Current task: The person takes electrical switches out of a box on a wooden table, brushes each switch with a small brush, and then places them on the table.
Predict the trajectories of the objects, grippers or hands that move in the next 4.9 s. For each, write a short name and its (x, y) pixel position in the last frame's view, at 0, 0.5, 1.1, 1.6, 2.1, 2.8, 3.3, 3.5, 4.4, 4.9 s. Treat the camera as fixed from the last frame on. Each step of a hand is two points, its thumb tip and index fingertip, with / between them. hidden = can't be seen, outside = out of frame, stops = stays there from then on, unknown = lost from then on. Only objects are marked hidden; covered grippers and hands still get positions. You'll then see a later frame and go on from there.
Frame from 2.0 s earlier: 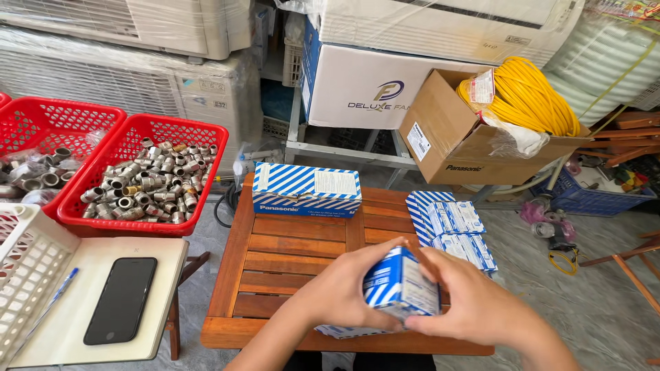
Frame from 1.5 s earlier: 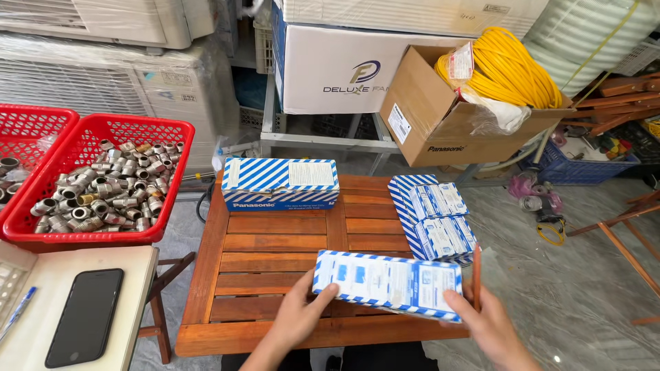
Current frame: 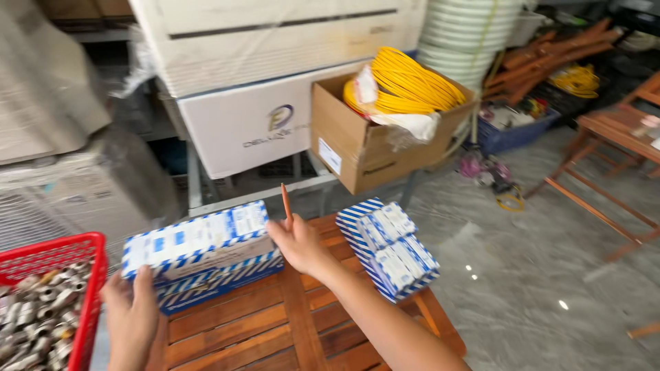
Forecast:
small brush with orange handle: (287, 209) (420, 251) (434, 264) outside (389, 346) (368, 362) outside (336, 350) (333, 343) (335, 349)
small blue-and-white switch box: (404, 264) (404, 264) (404, 276) (355, 349) (327, 367) outside outside outside outside outside
right hand: (269, 222)/(280, 235) (385, 285)/(430, 251) (400, 292)/(421, 273) (391, 331)/(335, 354) (358, 366)/(383, 360) outside outside/(322, 356) outside/(323, 341) outside/(322, 327) outside/(327, 340)

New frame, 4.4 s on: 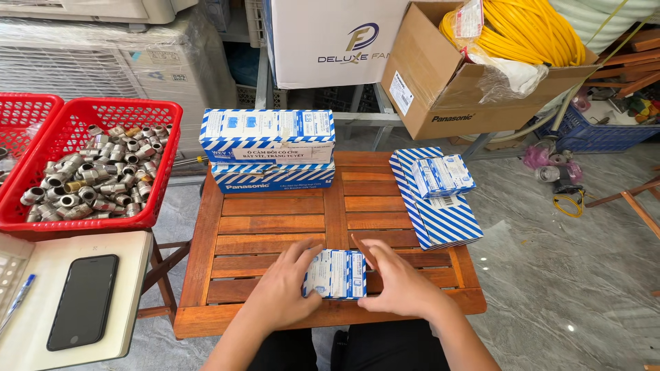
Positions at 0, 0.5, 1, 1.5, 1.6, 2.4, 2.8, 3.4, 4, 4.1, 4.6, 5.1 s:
small brush with orange handle: (365, 256) (364, 263) (372, 258) (361, 250) (364, 247) (379, 235) (361, 212) (359, 228) (382, 250) (388, 252) (405, 264) (405, 268)
small blue-and-white switch box: (335, 274) (343, 278) (337, 277) (334, 271) (335, 268) (310, 265) (296, 241) (293, 232) stops
set of three white switches: hidden hidden hidden hidden hidden (303, 252) (303, 252) (305, 221) (316, 222) (318, 222) (312, 274) (292, 288)
left hand: (314, 290)/(321, 246) (329, 301)/(345, 251) (332, 264)/(332, 245) (332, 259)/(318, 232) (338, 274)/(320, 239) (265, 251)/(281, 234) (251, 230)/(265, 221) (289, 220)/(289, 228) (316, 228)/(286, 210) (313, 227)/(288, 209) (319, 279)/(286, 261) (308, 321)/(275, 273)
right hand: (358, 302)/(358, 241) (358, 305)/(358, 254) (355, 306)/(356, 245) (335, 290)/(357, 251) (339, 285)/(357, 259) (355, 265)/(372, 254) (339, 237)/(354, 231) (337, 246)/(354, 247) (357, 267)/(379, 271) (360, 270)/(383, 274) (378, 266)/(397, 272) (379, 270)/(397, 275)

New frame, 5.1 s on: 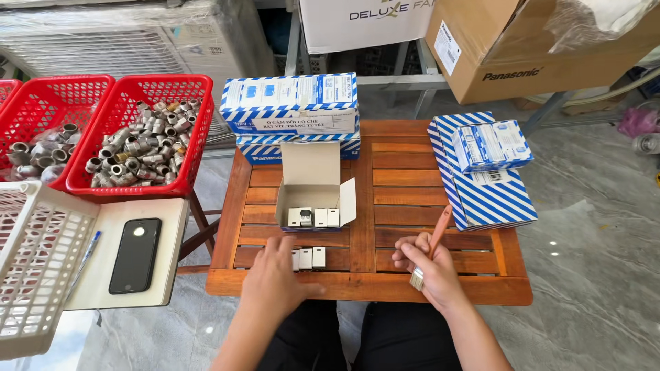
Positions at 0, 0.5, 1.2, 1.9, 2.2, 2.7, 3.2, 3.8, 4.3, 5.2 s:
small brush with orange handle: (431, 247) (433, 248) (434, 249) (435, 249) (434, 250) (435, 250) (434, 249) (435, 248) (435, 247) (375, 262)
white electrical switch: (294, 217) (294, 217) (286, 218) (284, 216) (288, 209) (291, 206) (239, 266) (253, 272) (265, 269) (266, 261)
white electrical switch: (306, 217) (306, 217) (300, 218) (299, 215) (300, 215) (303, 204) (250, 258) (265, 255) (260, 254) (281, 262)
left hand: (324, 292)/(294, 243) (301, 224)/(301, 198) (307, 219)/(298, 202) (279, 221)/(300, 205) (275, 214)/(304, 201) (299, 220)/(304, 197) (258, 270)/(252, 257) (240, 283)/(270, 239) (265, 298)/(254, 234) (281, 283)/(279, 244)
right hand: (402, 247)/(421, 254) (405, 246)/(424, 252) (409, 244)/(424, 251) (409, 243)/(425, 252) (409, 242)/(425, 252) (410, 243)/(426, 253) (411, 242)/(425, 251) (412, 242)/(426, 252) (412, 241)/(426, 252) (351, 278)/(357, 272)

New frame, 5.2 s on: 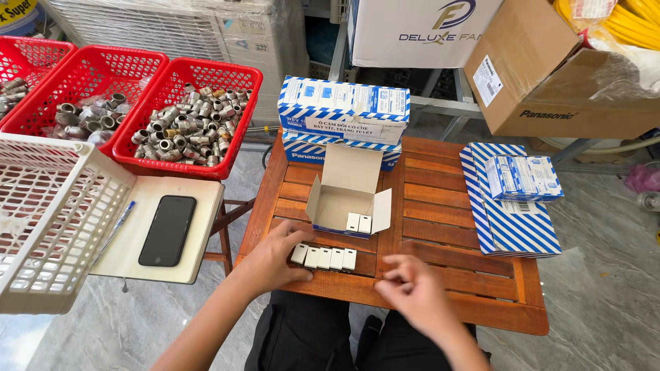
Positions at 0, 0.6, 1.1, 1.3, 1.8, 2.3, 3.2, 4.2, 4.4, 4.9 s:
small brush with orange handle: (405, 270) (335, 250) (400, 263) (409, 281) (416, 278) (449, 258) (427, 272) (408, 250) (406, 253) (365, 246)
pair of white switches: (359, 223) (359, 223) (359, 223) (363, 219) (362, 218) (392, 255) (386, 279) (384, 266) (382, 268) (358, 258)
left hand: (309, 277)/(313, 238) (319, 274)/(315, 242) (366, 234)/(362, 210) (373, 232)/(365, 209) (364, 238)/(363, 213) (402, 262)/(403, 242) (384, 274)/(383, 260) (369, 265)/(371, 258) (349, 250)/(341, 247) (302, 269)/(300, 233)
right hand: (379, 283)/(385, 277) (324, 267)/(333, 243) (376, 269)/(399, 282) (387, 284)/(389, 273) (393, 280)/(410, 290) (402, 265)/(432, 277) (389, 282)/(417, 282) (385, 266)/(394, 263) (377, 285)/(390, 257) (348, 270)/(365, 262)

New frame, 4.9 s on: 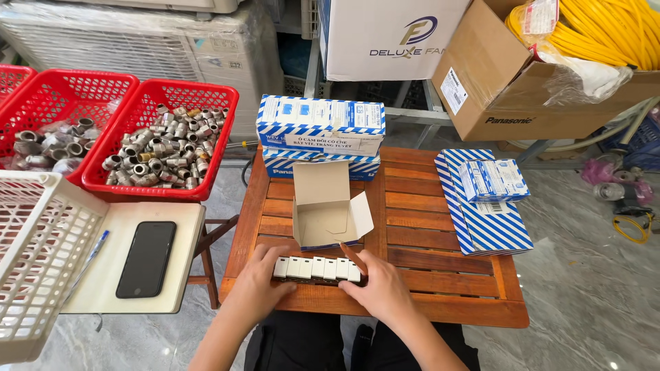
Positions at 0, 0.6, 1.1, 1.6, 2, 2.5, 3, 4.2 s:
small brush with orange handle: (354, 258) (397, 229) (383, 214) (425, 262) (426, 271) (431, 324) (400, 339) (403, 335)
small blue-and-white switch box: (326, 220) (326, 220) (325, 207) (324, 201) stops
white electrical switch: (280, 267) (279, 264) (279, 264) (279, 264) (262, 258) (360, 285) (364, 294) (368, 292)
left hand: (292, 286)/(289, 249) (300, 253)/(289, 233) (293, 223)/(297, 202) (283, 291)/(280, 248) (273, 270)/(267, 247) (348, 299)/(363, 258) (355, 307)/(373, 269) (363, 301)/(369, 269)
right hand: (339, 283)/(355, 273) (368, 246)/(392, 253) (359, 226)/(375, 234) (421, 245)/(396, 268) (428, 271)/(414, 288) (399, 320)/(401, 309) (375, 329)/(379, 319) (374, 312)/(371, 311)

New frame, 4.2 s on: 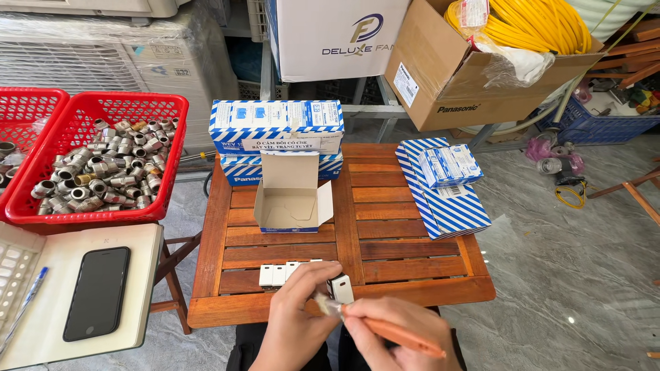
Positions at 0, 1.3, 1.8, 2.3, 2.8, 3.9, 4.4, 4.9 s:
small brush with orange handle: (379, 327) (392, 320) (395, 310) (419, 294) (399, 291) (380, 322) (393, 303) (412, 289)
white electrical switch: (341, 290) (334, 289) (335, 295) (336, 285) (334, 285) (335, 285) (333, 283) (325, 281)
left hand: (339, 299)/(341, 266) (327, 304)/(336, 263) (332, 307)/(343, 268) (347, 300)/(336, 265) (340, 297)/(335, 265) (333, 306)/(341, 261) (330, 301)/(337, 260) (340, 296)/(323, 266)
right hand: (349, 309)/(346, 308) (362, 304)/(354, 291) (371, 302)/(363, 288) (394, 285)/(390, 279) (379, 286)/(373, 277) (359, 326)/(347, 312) (375, 306)/(363, 296) (389, 290)/(380, 280)

